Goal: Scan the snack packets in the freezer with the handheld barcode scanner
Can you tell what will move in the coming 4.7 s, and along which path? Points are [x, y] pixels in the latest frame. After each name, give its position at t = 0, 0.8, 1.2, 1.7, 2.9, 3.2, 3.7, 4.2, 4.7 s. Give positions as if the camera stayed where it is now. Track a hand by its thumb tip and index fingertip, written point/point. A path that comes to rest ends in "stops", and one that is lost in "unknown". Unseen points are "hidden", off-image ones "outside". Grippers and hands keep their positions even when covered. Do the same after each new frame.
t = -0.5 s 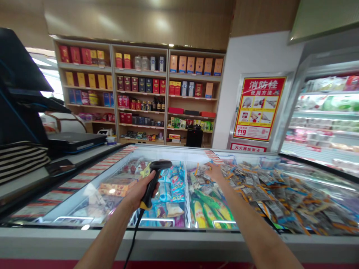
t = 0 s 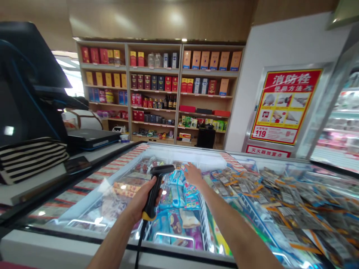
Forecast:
black and yellow barcode scanner: [155, 187] [163, 198] [174, 202] [180, 204] [217, 183] [240, 176] [231, 184] [224, 192] [250, 184]
orange-edged snack packet: [181, 167] [190, 180] [204, 178] [214, 178] [209, 181] [208, 181] [197, 172] [190, 172] [165, 168]
left hand: [157, 178]/[161, 186] [165, 186]/[166, 198] [178, 190]/[180, 205] [185, 192]/[185, 206] [226, 191]/[219, 178] [202, 179]/[196, 174] [195, 182]/[194, 173] [189, 181]/[187, 171] [177, 175]/[171, 167]
right hand: [186, 172]/[185, 165] [191, 188]/[198, 183] [213, 183]/[211, 178] [223, 183]/[221, 179] [218, 178]/[212, 178] [241, 168]/[234, 169] [230, 173]/[224, 176] [224, 179]/[219, 185] [248, 174]/[242, 178]

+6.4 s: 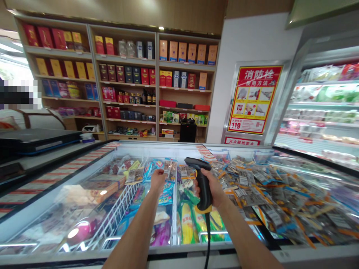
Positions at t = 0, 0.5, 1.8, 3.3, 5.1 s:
black and yellow barcode scanner: [202, 182] [202, 183] [199, 187] [211, 179] hidden
blue-edged snack packet: [170, 169] [171, 168] [169, 168] [151, 171] [151, 171]
left hand: [167, 175]/[166, 171] [167, 173]/[167, 165] [165, 169]/[164, 164] [180, 176]/[181, 171] [195, 173]/[190, 173]
right hand: [201, 170]/[196, 176] [200, 171]/[196, 178] [197, 173]/[191, 179] [209, 168]/[203, 173] unknown

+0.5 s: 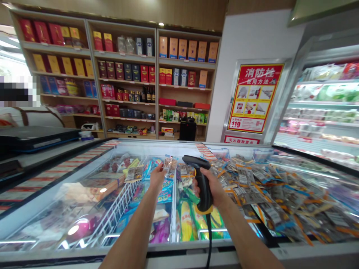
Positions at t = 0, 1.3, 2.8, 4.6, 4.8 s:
black and yellow barcode scanner: [202, 182] [198, 185] [210, 177] hidden [229, 180]
blue-edged snack packet: [170, 166] [169, 166] [150, 170] stops
left hand: [167, 171]/[166, 163] [164, 167]/[164, 163] [179, 174]/[180, 170] [194, 172]/[190, 171] [206, 179]/[203, 179]
right hand: [200, 169]/[196, 176] [196, 172]/[191, 177] [208, 166]/[203, 171] unknown

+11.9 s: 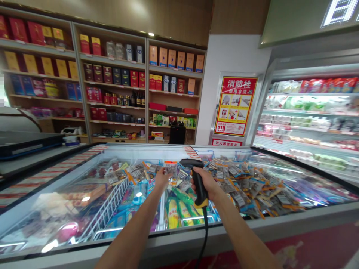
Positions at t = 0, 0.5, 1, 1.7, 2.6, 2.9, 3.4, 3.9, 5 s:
black and yellow barcode scanner: [197, 181] [199, 177] [204, 176] [208, 175] [202, 179] [202, 179] [194, 180] [195, 178] [188, 178]
clear snack packet with label: [171, 169] [165, 170] [154, 170] [144, 174] stops
blue-edged snack packet: hidden hidden hidden hidden [172, 168] [175, 169] [171, 168] [165, 169] [164, 168]
left hand: [171, 174]/[170, 169] [165, 174]/[164, 168] [166, 174]/[165, 171] [184, 165]/[181, 158] [172, 171]/[172, 168] [173, 173]/[172, 169] [172, 172]/[168, 169] [169, 172]/[163, 168] [166, 173]/[161, 166]
right hand: [194, 168]/[192, 175] [196, 166]/[194, 173] [201, 164]/[199, 169] [206, 165]/[203, 169] [201, 168]/[198, 174] [201, 168]/[197, 173] [192, 168]/[190, 175] [192, 167]/[189, 173] [185, 164]/[182, 173]

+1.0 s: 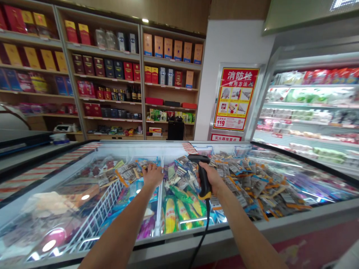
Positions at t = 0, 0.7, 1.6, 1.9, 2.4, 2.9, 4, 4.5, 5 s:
black and yellow barcode scanner: [203, 175] [207, 174] [201, 179] [200, 178] [192, 181] [193, 178] [185, 179] [192, 171] [221, 172]
clear snack packet with label: [149, 169] [138, 173] [138, 173] [138, 173] [138, 173] [138, 173] [138, 173] [138, 173] hidden
blue-edged snack packet: hidden hidden [169, 167] [172, 167] [167, 166] [161, 168] [160, 166] [155, 167] [158, 164]
left hand: [163, 173]/[162, 169] [182, 162]/[179, 155] [169, 169]/[169, 165] [170, 171]/[169, 167] [169, 170]/[164, 167] [165, 171]/[159, 166] [163, 172]/[157, 164] [158, 172]/[153, 165] [165, 169]/[163, 161]
right hand: [200, 163]/[197, 168] [205, 162]/[202, 167] [200, 167]/[196, 173] [199, 166]/[196, 172] [190, 167]/[188, 175] [189, 166]/[187, 173] [181, 164]/[179, 173] [184, 159]/[183, 167] [217, 162]/[216, 168]

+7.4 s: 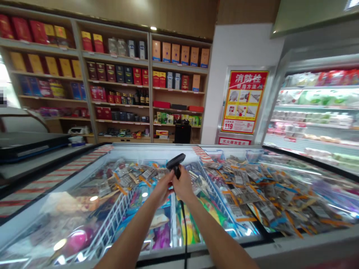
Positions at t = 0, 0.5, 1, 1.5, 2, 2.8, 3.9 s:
black and yellow barcode scanner: [176, 167] [168, 173] [167, 176] [162, 184] [162, 179] [166, 179] [171, 186]
blue-edged snack packet: hidden hidden [209, 167] [202, 166] [202, 165] [198, 165] [199, 166]
left hand: [174, 170]/[181, 173] [163, 164]/[171, 169] [164, 169]/[169, 175] [163, 173]/[168, 182] [164, 173]/[167, 182] [168, 174]/[170, 184] [170, 176]/[177, 184]

